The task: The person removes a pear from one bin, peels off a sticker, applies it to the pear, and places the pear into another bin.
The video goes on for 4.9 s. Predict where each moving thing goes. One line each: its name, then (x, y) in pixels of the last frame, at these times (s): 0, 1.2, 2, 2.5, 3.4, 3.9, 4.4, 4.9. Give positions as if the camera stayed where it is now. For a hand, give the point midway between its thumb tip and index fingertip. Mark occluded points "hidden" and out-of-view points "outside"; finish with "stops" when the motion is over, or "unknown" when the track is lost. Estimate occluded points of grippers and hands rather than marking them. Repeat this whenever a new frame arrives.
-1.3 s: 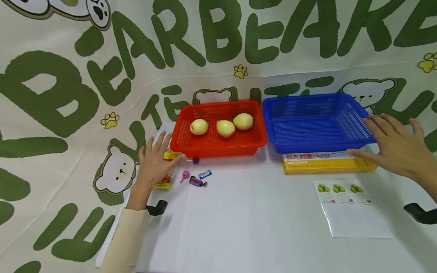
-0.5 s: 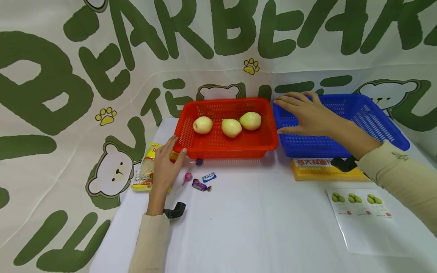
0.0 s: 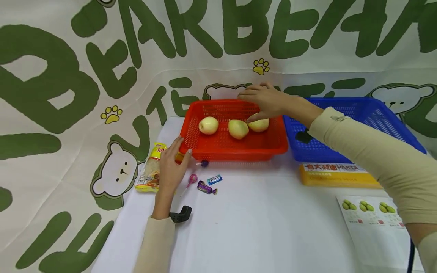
pale yellow pear: (238, 129) (236, 123) (272, 141) (275, 187) (273, 202) stops
left hand: (182, 144) (183, 144) (183, 144) (184, 144) (238, 156) (355, 213) (362, 223) (365, 224)
right hand: (239, 110) (232, 123) (267, 142) (270, 188) (288, 198) (363, 197) (379, 214) (382, 214)

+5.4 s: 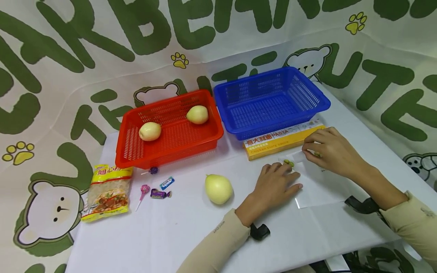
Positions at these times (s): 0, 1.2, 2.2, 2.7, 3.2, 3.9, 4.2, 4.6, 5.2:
white sticker with pear picture: (311, 154) (253, 154) (220, 183) (219, 185) (219, 183) stops
left hand: (299, 182) (247, 159) (210, 189) (212, 180) (211, 173) (213, 174) (215, 177) (216, 184) (217, 183)
right hand: (301, 152) (267, 168) (222, 184) (220, 178) (220, 174) (219, 171) (218, 174) (218, 180) (218, 179)

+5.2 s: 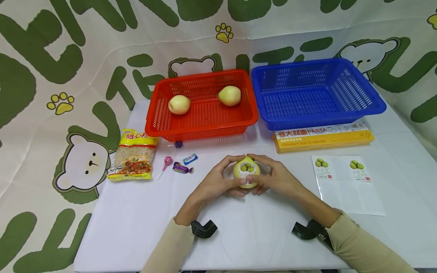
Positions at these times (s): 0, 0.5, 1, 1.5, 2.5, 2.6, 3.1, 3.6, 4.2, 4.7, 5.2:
left hand: (242, 172) (242, 169) (243, 165) (242, 165) (243, 160) (243, 159) (242, 161) (242, 161) (243, 163) (243, 174) (244, 173)

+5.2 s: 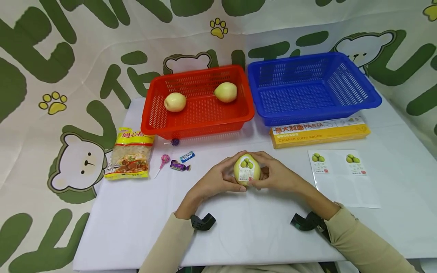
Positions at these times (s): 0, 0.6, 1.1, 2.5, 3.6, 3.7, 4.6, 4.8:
pale yellow pear: (247, 170) (248, 170) (247, 168) (276, 73) (265, 92) stops
white sticker with pear picture: (247, 170) (247, 171) (249, 169) (274, 67) (265, 89) stops
left hand: (241, 170) (241, 170) (246, 169) (271, 70) (273, 72) (269, 69) (143, 120) (140, 123)
right hand: (243, 170) (243, 170) (251, 168) (363, 101) (362, 103) (363, 102) (365, 102) (351, 95)

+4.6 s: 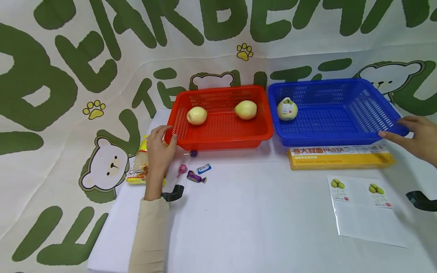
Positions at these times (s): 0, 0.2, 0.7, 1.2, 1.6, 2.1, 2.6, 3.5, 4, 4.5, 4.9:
pale yellow pear: (246, 110) (246, 110) (246, 110) (246, 110) (242, 113) (244, 109) (260, 159) (255, 182) stops
white sticker with pear picture: (339, 190) (339, 190) (339, 190) (339, 190) (339, 190) (339, 190) (339, 190) (339, 190) (339, 190) (337, 185) (359, 165)
left hand: (169, 130) (166, 132) (165, 134) (164, 134) (165, 134) (166, 134) (166, 133) (231, 151) (338, 213) stops
right hand: (395, 127) (380, 119) (258, 99) (237, 112) (235, 115) (241, 110) (258, 164) (277, 181) (341, 192) (339, 194) (357, 165)

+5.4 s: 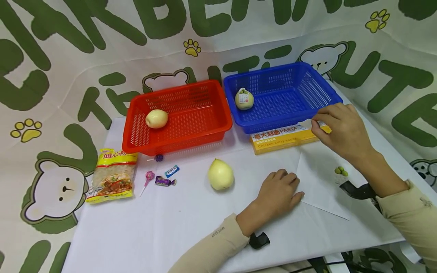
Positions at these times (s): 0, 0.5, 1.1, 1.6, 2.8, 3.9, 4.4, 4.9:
white sticker with pear picture: (309, 123) (262, 155) (231, 158) (222, 165) (230, 164) (232, 165) (231, 168) (229, 168)
left hand: (298, 189) (258, 161) (224, 164) (213, 170) (220, 160) (225, 163) stops
right hand: (312, 124) (270, 161) (235, 160) (225, 168) (230, 161) (228, 161) (228, 169) (224, 165)

